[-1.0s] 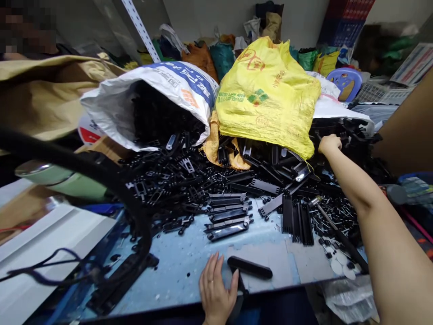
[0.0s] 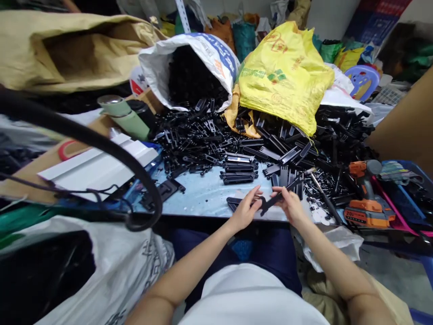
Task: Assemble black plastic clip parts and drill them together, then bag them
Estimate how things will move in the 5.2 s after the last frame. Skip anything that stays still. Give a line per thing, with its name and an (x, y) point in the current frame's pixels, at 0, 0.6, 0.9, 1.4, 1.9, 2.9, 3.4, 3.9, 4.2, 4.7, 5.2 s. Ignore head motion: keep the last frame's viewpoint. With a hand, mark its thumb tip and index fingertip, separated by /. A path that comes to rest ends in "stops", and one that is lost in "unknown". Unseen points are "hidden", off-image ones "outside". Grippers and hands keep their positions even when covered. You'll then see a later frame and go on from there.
black plastic clip with hinged leg: (244, 202) (241, 200) (241, 201) (239, 207) (257, 205) (256, 203) (255, 203) (257, 205) (259, 205) (273, 267) (239, 185)
narrow black plastic bar: (272, 201) (254, 202) (258, 212) (261, 206) (272, 209) (273, 209) (273, 209) (267, 208) (271, 208) (273, 261) hidden
left hand: (259, 199)/(262, 189) (245, 196)/(251, 200) (255, 206)/(259, 201) (258, 215)/(256, 205) (268, 179)/(269, 179) (237, 198)/(240, 202) (240, 201)/(244, 196) (264, 216)/(266, 200) (264, 212)/(262, 200) (247, 259)/(264, 253) (245, 184)/(242, 175)
right hand: (280, 187)/(270, 188) (267, 204)/(263, 194) (267, 219)/(269, 215) (265, 212)/(266, 210) (279, 213)/(278, 209) (316, 177)/(316, 175) (268, 200)/(271, 202) (271, 214)/(266, 205) (272, 213)/(275, 206) (279, 247)/(262, 243) (252, 152)/(250, 147)

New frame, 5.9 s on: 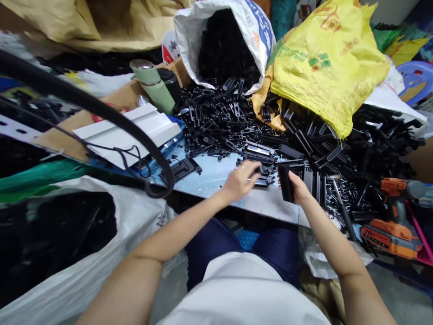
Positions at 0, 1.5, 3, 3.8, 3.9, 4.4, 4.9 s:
black plastic clip with hinged leg: (286, 182) (272, 206) (259, 199) (256, 200) (256, 201) (261, 204) (270, 204)
left hand: (255, 169)/(258, 160) (263, 206)/(277, 204) (270, 204)/(272, 199) (272, 216)/(270, 200) (271, 215)/(269, 201) (279, 221)/(275, 207) (295, 189)/(293, 175)
right hand: (286, 172)/(278, 171) (354, 156)/(365, 151) (288, 221)/(290, 216) (279, 214)/(282, 212) (280, 212)/(282, 211) (282, 218)/(285, 214) (311, 219)/(311, 215)

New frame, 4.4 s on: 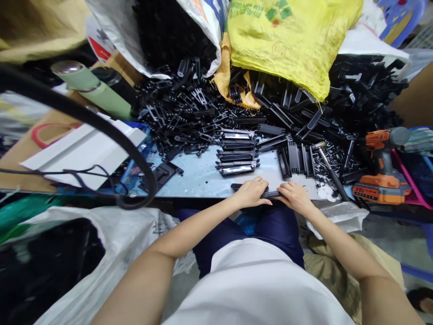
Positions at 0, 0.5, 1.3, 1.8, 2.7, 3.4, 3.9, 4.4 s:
black plastic clip with hinged leg: (249, 188) (258, 186) (258, 186) (258, 185) (257, 180) (261, 180) (260, 183) (258, 184)
narrow black plastic bar: (272, 194) (281, 194) (281, 194) (281, 194) (281, 194) (282, 185) stops
left hand: (272, 199)/(266, 187) (283, 165)/(279, 151) (304, 173)/(305, 171) (242, 175)/(239, 176) (245, 175)/(245, 175) (275, 192)/(271, 178) (273, 192)/(269, 179) (257, 191)/(257, 183)
right hand: (275, 196)/(278, 191) (303, 190)/(303, 186) (327, 192)/(326, 190) (277, 185)/(275, 187) (273, 182)/(271, 182) (276, 190)/(272, 178) (278, 189)/(271, 181) (282, 190)/(284, 176)

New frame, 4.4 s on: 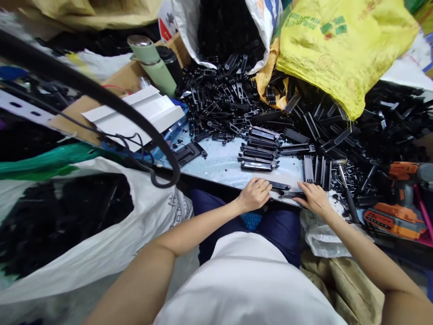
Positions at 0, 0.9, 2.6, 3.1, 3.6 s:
orange and grey cordless drill: (402, 199) (402, 199) hidden outside (297, 110)
black plastic clip with hinged leg: (273, 186) (281, 247) hidden hidden hidden
narrow black plastic bar: (292, 195) (295, 256) hidden hidden hidden
bunch of assembled black clips: (260, 149) (260, 149) (260, 160) stops
right hand: (293, 198)/(297, 186) (296, 227)/(275, 203) unknown

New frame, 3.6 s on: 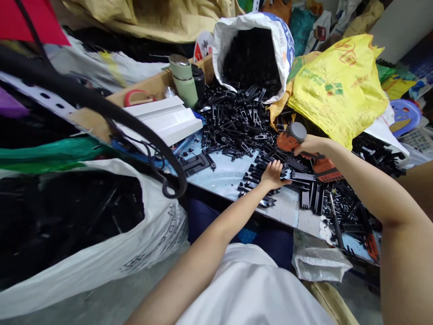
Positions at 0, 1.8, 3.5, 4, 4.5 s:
orange and grey cordless drill: (308, 151) (280, 165) (323, 161) (320, 171) (317, 180)
bunch of assembled black clips: (262, 181) (256, 187) (265, 178) (264, 179) (264, 182)
left hand: (291, 180)/(280, 164) (282, 195)/(275, 177) (269, 207)/(269, 186) stops
right hand: (293, 156)/(296, 155) (267, 181)/(268, 177) (304, 169)/(309, 168) unknown

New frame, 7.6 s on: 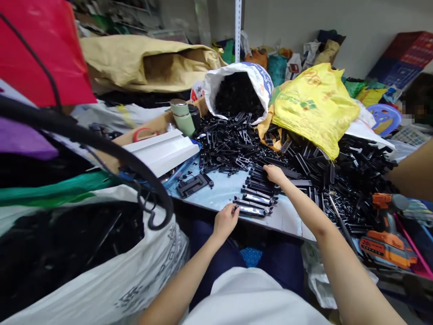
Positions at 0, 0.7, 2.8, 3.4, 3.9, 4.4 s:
bunch of assembled black clips: (258, 191) (256, 196) (71, 243) hidden hidden hidden
left hand: (238, 207)/(237, 206) (250, 214)/(253, 220) (99, 207)/(95, 218) (330, 280)/(341, 297) unknown
right hand: (269, 174)/(264, 171) (253, 190)/(260, 176) (201, 229)/(195, 221) (227, 208)/(223, 206) (262, 252)/(254, 249) (266, 258)/(259, 259)

